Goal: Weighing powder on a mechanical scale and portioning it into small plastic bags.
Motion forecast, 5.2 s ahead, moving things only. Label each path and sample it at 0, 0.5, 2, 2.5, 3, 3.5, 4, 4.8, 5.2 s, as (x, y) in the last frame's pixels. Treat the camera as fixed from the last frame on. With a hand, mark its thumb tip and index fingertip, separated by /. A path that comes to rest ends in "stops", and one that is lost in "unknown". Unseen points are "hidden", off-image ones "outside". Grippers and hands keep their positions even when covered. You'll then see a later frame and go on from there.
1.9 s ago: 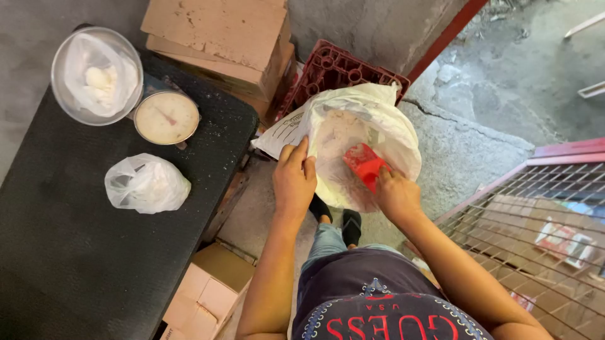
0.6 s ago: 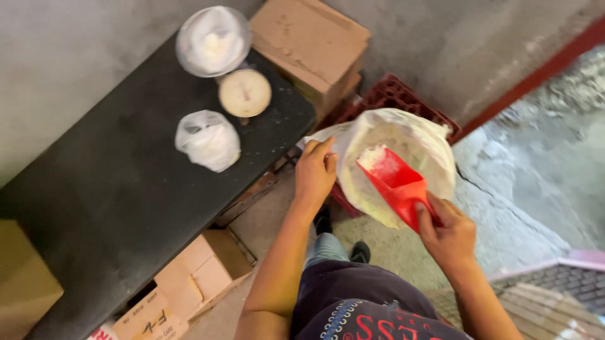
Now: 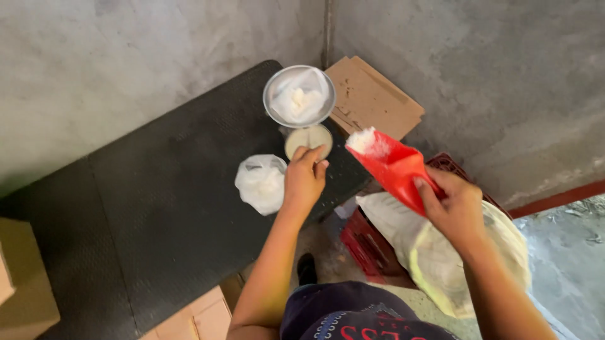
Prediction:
red plastic scoop: (393, 170) (322, 84) (483, 211) (480, 286) (456, 264) (452, 251) (450, 246) (455, 242) (357, 131)
left hand: (324, 162)/(324, 145) (298, 113)/(296, 96) (397, 198)/(399, 183) (430, 246)/(424, 222) (441, 246)/(444, 228) (444, 245)/(447, 224) (448, 246)/(447, 223) (406, 203)/(406, 184) (297, 126)/(293, 110)
right hand: (420, 180)/(423, 165) (337, 86)/(345, 84) (513, 229)/(514, 223) (501, 305)/(507, 298) (467, 280)/(472, 280) (460, 267)/(466, 258) (456, 258)/(460, 253) (485, 268)/(493, 256) (383, 141)/(387, 128)

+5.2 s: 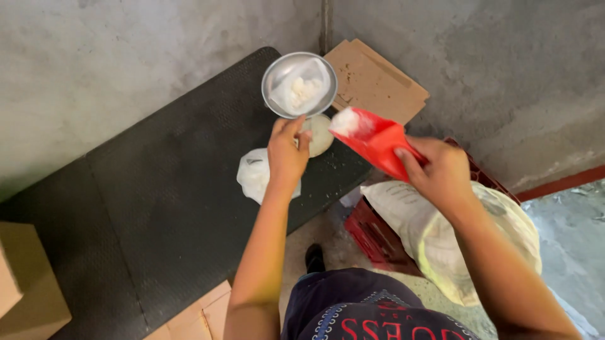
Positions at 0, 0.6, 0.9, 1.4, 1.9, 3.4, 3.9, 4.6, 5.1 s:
red plastic scoop: (374, 140) (307, 76) (304, 65) (387, 120) (564, 263) (477, 272) (460, 245) (490, 281) (451, 228)
left hand: (309, 133)/(305, 117) (298, 107)/(294, 93) (292, 103)/(288, 90) (333, 133)/(328, 111) (422, 235)/(401, 205) (445, 248)/(424, 222) (443, 250)/(426, 221) (439, 248)/(424, 222) (371, 203)/(366, 182)
right hand: (403, 151)/(406, 137) (322, 83)/(325, 82) (320, 82)/(323, 79) (407, 128)/(415, 117) outside (493, 292)/(498, 289) (468, 263)/(476, 258) (516, 305)/(521, 293) (493, 246)/(498, 227)

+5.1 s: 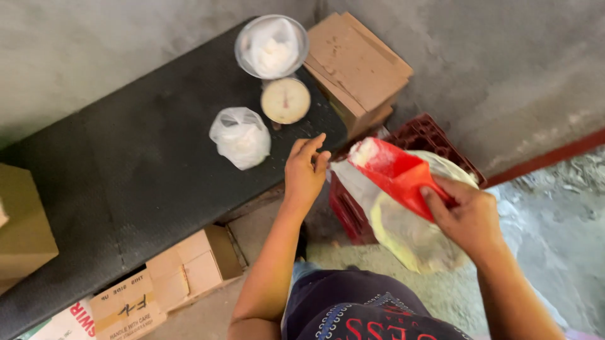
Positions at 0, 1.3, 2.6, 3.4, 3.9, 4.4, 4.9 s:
red plastic scoop: (395, 176) (263, 38) (377, 89) (446, 241) (425, 213) (419, 209) (428, 220)
left hand: (327, 154)/(323, 134) (255, 66)/(256, 56) (318, 111)/(316, 88) (396, 209)/(389, 185) (387, 218)/(384, 192) stops
right hand: (429, 189)/(436, 174) (281, 40)/(282, 37) (404, 103)/(408, 96) (456, 256)/(462, 253) (430, 228)/(436, 228) (425, 222)/(430, 216) (439, 235)/(446, 229)

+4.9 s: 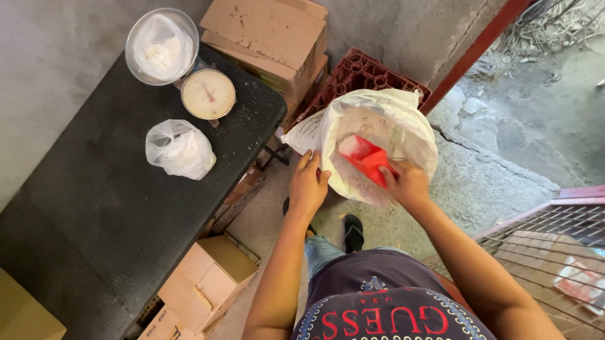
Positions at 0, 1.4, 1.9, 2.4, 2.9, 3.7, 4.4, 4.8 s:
red plastic scoop: (366, 159) (123, 33) (120, 24) (326, 109) (376, 168) (306, 155) hidden hidden
small clear plastic bag of powder: (162, 50) (146, 52) (148, 51) (148, 51) (148, 51) (148, 51) (148, 51) (147, 35)
left hand: (328, 172)/(315, 150) (154, 70)/(138, 58) (144, 74)/(123, 59) (271, 130)/(258, 111) (337, 174)/(327, 153) (196, 160)/(177, 143) (168, 84)/(146, 68) (132, 48)/(120, 36)
right hand: (382, 169)/(388, 160) (151, 31)/(154, 29) (152, 24)/(153, 15) (356, 111)/(359, 103) (391, 163)/(392, 154) (216, 138)/(207, 120) (165, 62)/(153, 44) (162, 3)/(155, 3)

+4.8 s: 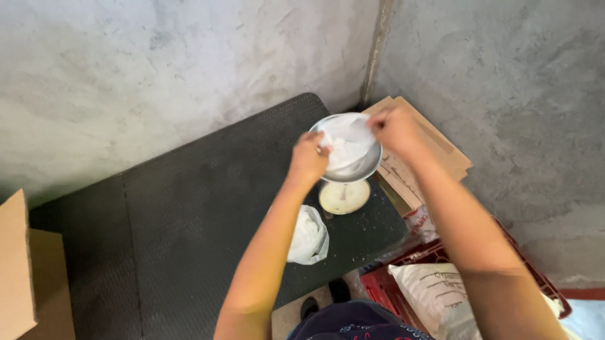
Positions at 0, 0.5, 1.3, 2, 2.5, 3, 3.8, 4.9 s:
small clear plastic bag of powder: (346, 144) (344, 145) (351, 139) (352, 153) (350, 155) (343, 155) (346, 155) (349, 157)
left hand: (328, 148)/(323, 132) (332, 135)/(332, 117) (351, 128)/(318, 89) (352, 150)/(354, 146) (349, 148)/(345, 142) (344, 146)/(347, 139) (344, 145)/(345, 140) (347, 143)/(348, 148)
right hand: (375, 126)/(369, 123) (351, 169)/(354, 125) (341, 128)/(340, 122) (358, 132)/(354, 128) (354, 149)/(364, 150) (335, 143)/(330, 134) (335, 142)/(332, 135) (343, 142)/(340, 129)

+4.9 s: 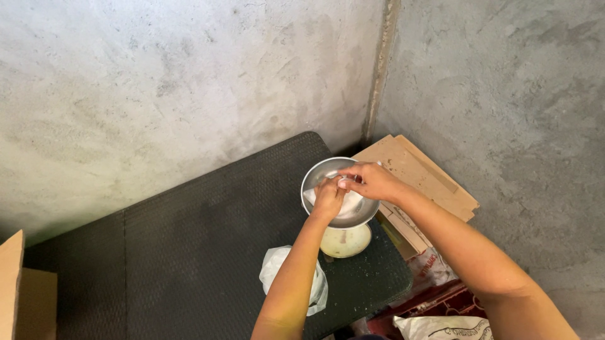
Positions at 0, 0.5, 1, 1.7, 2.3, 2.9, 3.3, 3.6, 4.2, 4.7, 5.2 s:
small clear plastic bag of powder: (348, 199) (347, 195) (367, 171) (342, 198) (342, 188) (343, 192) (344, 193) (346, 195) (347, 199) (338, 199) (221, 272)
left hand: (345, 184)/(347, 188) (346, 188)/(343, 186) (356, 163)/(360, 162) (332, 176)/(335, 173) (338, 180)/(341, 178) (341, 188)/(339, 189) (340, 182)/(341, 185) (338, 182)/(335, 184) (325, 200)/(334, 190) (322, 200)/(320, 198) (197, 294)/(188, 296)
right hand: (341, 185)/(338, 171) (358, 187)/(360, 189) (338, 213)/(329, 214) (348, 185)/(343, 190) (342, 188)/(342, 182) (345, 187)/(346, 185) (347, 187)/(348, 184) (345, 183)/(345, 185) (356, 191)/(357, 185) (357, 192)/(356, 192) (243, 245)/(241, 246)

